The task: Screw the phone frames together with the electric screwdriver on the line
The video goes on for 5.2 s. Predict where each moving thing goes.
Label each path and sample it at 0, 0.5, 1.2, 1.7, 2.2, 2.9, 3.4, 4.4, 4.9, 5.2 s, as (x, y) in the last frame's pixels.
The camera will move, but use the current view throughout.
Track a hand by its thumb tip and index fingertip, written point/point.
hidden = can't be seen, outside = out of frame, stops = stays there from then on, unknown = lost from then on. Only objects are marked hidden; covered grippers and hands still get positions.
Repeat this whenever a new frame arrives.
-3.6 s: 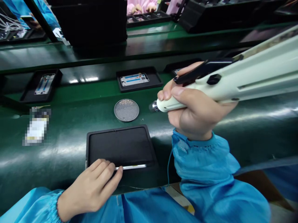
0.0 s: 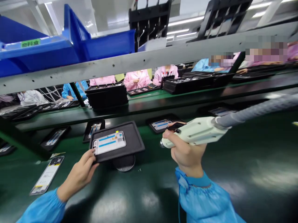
white electric screwdriver: (196, 133) (168, 138) (122, 142) (119, 142) (111, 164) (104, 165) (104, 165) (105, 167) (139, 144) (157, 144)
black plastic tray: (117, 142) (114, 212) (119, 210) stops
phone frame with blue strips: (109, 142) (98, 206) (106, 194) (106, 197) (107, 196) (108, 198) (109, 199) (108, 199) (101, 195) (99, 198)
left hand: (96, 164)/(97, 161) outside (119, 211)/(121, 203) (121, 222)/(121, 202) (118, 218)/(118, 201) (114, 212)/(117, 203) (115, 212)/(118, 203) (117, 212)/(118, 203) (108, 219)/(117, 203) outside/(114, 221)
right hand: (165, 130)/(172, 125) (147, 139)/(151, 136) (113, 147)/(115, 143) (113, 146)/(114, 141) (109, 172)/(107, 163) (104, 173)/(101, 165) (104, 173)/(102, 165) (104, 176)/(102, 170) (131, 149)/(133, 143) (144, 144)/(147, 137)

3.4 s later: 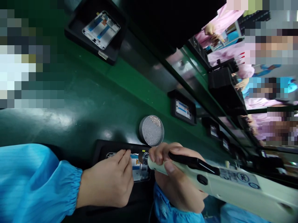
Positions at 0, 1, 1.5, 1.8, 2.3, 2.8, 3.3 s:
white electric screwdriver: (226, 183) (218, 184) outside outside outside outside outside
phone frame with blue strips: (128, 167) (128, 168) (137, 179) (131, 190) (125, 184) (124, 184) (121, 181)
left hand: (132, 181)/(133, 169) (135, 183)/(133, 170) (137, 202)/(148, 185) outside/(147, 209) (131, 217)/(145, 204) (131, 217)/(148, 207) (123, 211)/(148, 202)
right hand: (167, 162)/(177, 152) (158, 160)/(167, 157) (245, 160)/(259, 154) outside outside outside outside

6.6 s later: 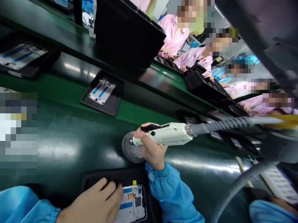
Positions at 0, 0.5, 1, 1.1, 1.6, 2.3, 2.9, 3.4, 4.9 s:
white electric screwdriver: (165, 134) (163, 136) (212, 177) (205, 196) (184, 204) (184, 206) (184, 206) (277, 176) (279, 162)
phone frame with blue strips: (122, 206) (125, 201) (124, 199) (124, 199) (124, 200) (124, 201) (124, 201) outside outside
left hand: (119, 210)/(122, 197) (123, 207)/(127, 194) (123, 222)/(126, 194) (123, 221)/(126, 196) (123, 219)/(124, 200) (124, 217)/(123, 200) (125, 222)/(122, 195) outside outside
right hand: (140, 132)/(145, 127) (139, 133)/(143, 130) (166, 162)/(170, 152) (165, 180)/(169, 169) (145, 189)/(149, 178) (144, 189)/(147, 179) (142, 189)/(145, 183) (220, 157)/(234, 157) (225, 150)/(244, 155)

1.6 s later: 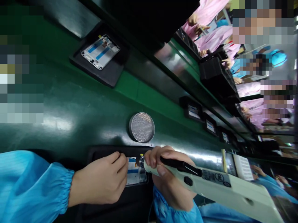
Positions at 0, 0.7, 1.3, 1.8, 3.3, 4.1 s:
white electric screwdriver: (210, 185) (208, 186) (205, 185) outside outside (258, 149)
black plastic tray: (121, 175) (121, 175) (121, 175) (121, 175) (121, 175) (124, 151)
phone frame with blue strips: (126, 172) (126, 172) (125, 171) (131, 189) (121, 180) (114, 149)
left hand: (125, 185)/(126, 171) (126, 184)/(125, 171) (126, 188)/(125, 167) (127, 218)/(141, 202) (134, 210)/(145, 195) (116, 148)/(117, 144)
right hand: (158, 166)/(167, 157) (156, 166)/(164, 158) (153, 166)/(160, 161) (240, 144)/(255, 146) (246, 139)/(268, 145) (231, 136)/(241, 137)

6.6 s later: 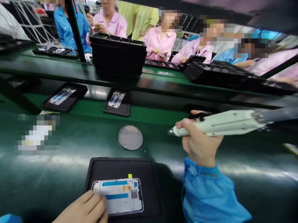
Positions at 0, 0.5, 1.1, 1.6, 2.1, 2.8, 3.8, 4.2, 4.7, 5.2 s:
white electric screwdriver: (217, 125) (147, 120) (143, 121) (178, 127) (147, 151) (140, 152) (139, 155) (138, 156) (138, 158) (136, 158)
black plastic tray: (141, 151) (122, 178) stops
phone frame with blue strips: (145, 165) (119, 182) (121, 177) (118, 176) (117, 176) (116, 177) (118, 177) (126, 183) (135, 189) (135, 189)
right hand: (184, 118)/(193, 114) (131, 121)/(135, 117) (127, 123)/(131, 121) (161, 126)/(162, 118) (130, 152)/(131, 145) (125, 152)/(126, 145) (126, 155)/(126, 145) unknown

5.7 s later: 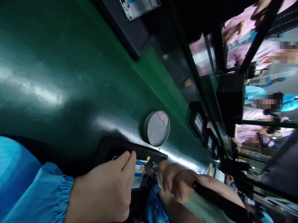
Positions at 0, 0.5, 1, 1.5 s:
white electric screwdriver: (207, 203) (211, 203) (216, 203) (220, 210)

